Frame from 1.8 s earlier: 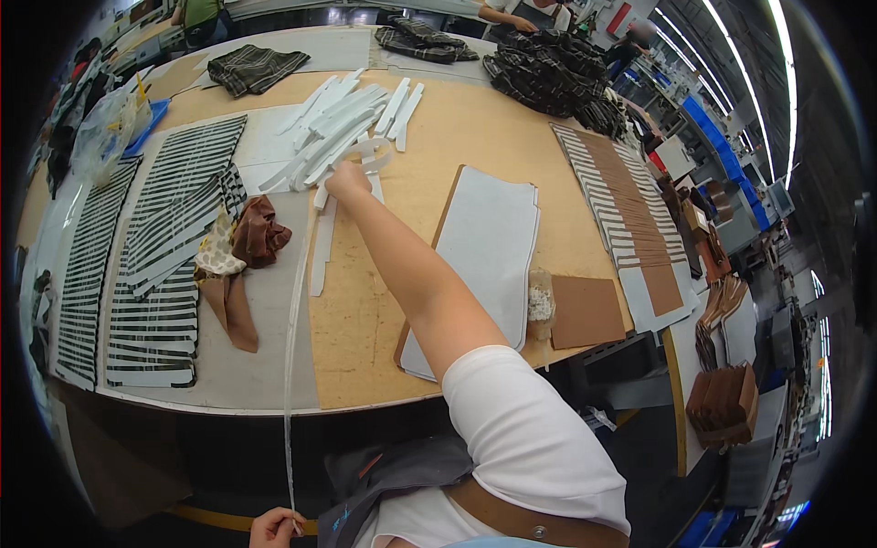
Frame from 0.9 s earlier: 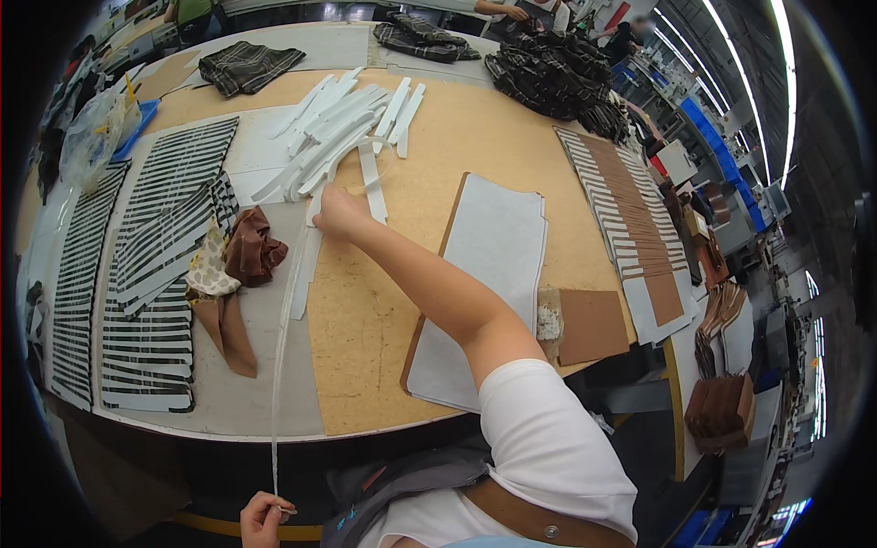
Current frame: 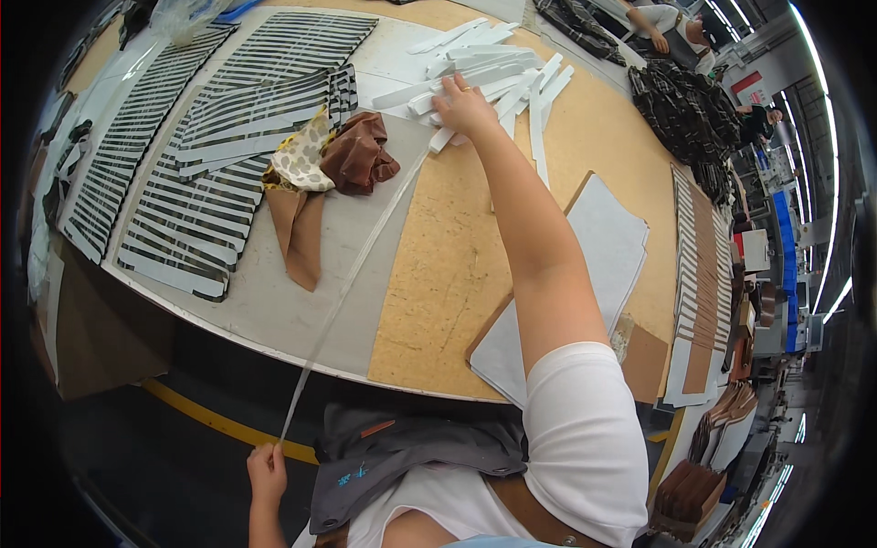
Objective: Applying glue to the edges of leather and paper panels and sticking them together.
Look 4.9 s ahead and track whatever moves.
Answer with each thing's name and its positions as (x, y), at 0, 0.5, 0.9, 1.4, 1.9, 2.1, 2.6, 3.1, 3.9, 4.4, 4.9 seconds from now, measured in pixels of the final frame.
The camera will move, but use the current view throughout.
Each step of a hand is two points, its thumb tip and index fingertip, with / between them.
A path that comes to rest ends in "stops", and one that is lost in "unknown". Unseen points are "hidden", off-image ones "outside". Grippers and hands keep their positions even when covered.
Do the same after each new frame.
translucent adhesive tape: (349, 281) (317, 368) (296, 439) (513, 292) (463, 293) (455, 293) (458, 310) (456, 317) (466, 182) (477, 178) (477, 163)
left hand: (277, 446)/(274, 462) (242, 539)/(241, 542) (268, 454)/(267, 460) (468, 308)/(466, 303) (460, 278)/(459, 268) (439, 244)/(446, 227) (429, 240)/(435, 212) (425, 238)/(432, 212) (419, 237)/(433, 207) stops
right hand: (434, 101)/(445, 80) (436, 103)/(448, 77) (449, 127)/(456, 112) (495, 277)/(484, 260) (463, 307)/(468, 289) (464, 307)/(465, 299) (472, 314)/(466, 308) (471, 310)/(469, 306) (471, 204)/(470, 197) (482, 190)/(481, 187) (483, 177)/(481, 168)

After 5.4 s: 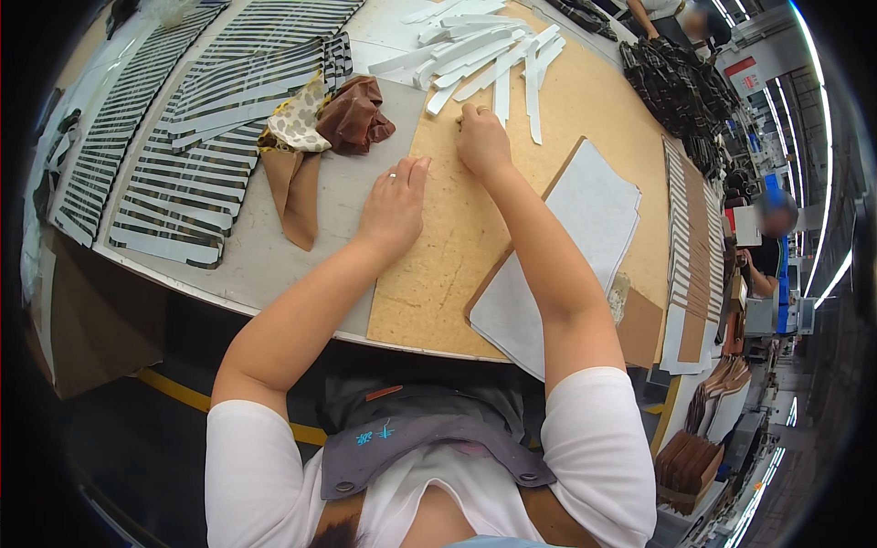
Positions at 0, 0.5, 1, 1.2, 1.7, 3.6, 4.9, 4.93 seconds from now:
translucent adhesive tape: (459, 121) (463, 123) (474, 113) (461, 150) (459, 147) (457, 184) (496, 163) (492, 175)
right hand: (459, 134)/(460, 128) (466, 134)/(468, 129) (476, 121)/(477, 117) (467, 155)/(469, 149) (465, 159)/(465, 149) (462, 177)/(465, 177) (498, 170)/(503, 170) (494, 181)/(498, 181)

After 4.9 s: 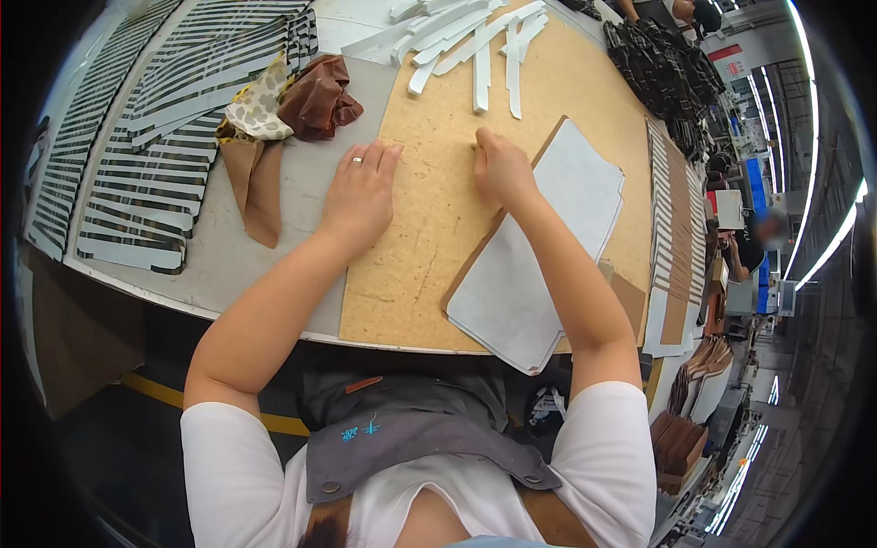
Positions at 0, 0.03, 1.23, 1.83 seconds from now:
translucent adhesive tape: (476, 145) (471, 158) (455, 227) (456, 206)
right hand: (477, 152)/(482, 152) (473, 164)/(478, 164) (460, 232)/(466, 230) (462, 210)/(469, 210)

